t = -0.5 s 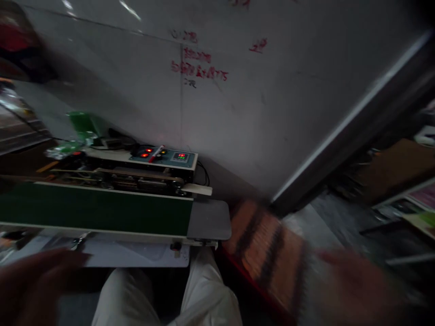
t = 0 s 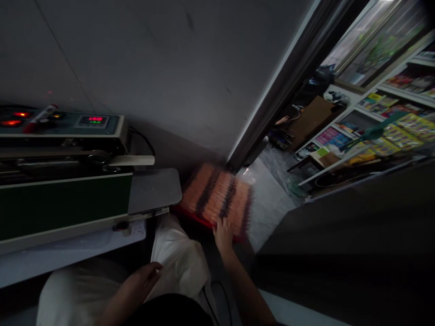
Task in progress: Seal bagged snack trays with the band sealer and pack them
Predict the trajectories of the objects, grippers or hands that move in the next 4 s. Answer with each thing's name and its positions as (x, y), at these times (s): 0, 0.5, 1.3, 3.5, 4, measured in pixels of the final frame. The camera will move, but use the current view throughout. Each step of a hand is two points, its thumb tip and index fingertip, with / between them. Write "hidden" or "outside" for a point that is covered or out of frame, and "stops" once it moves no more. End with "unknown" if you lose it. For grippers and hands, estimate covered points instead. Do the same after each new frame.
clear bagged snack tray: hidden (220, 200) (126, 219) (106, 210) (45, 218)
left hand: (157, 274)/(163, 271) (160, 261)/(165, 254) (109, 191)/(116, 194) (85, 175)/(82, 178) unknown
right hand: (218, 226)/(216, 220) (232, 200)/(230, 201) (147, 185)/(155, 176) (129, 173)/(133, 169) (157, 199)/(159, 195)

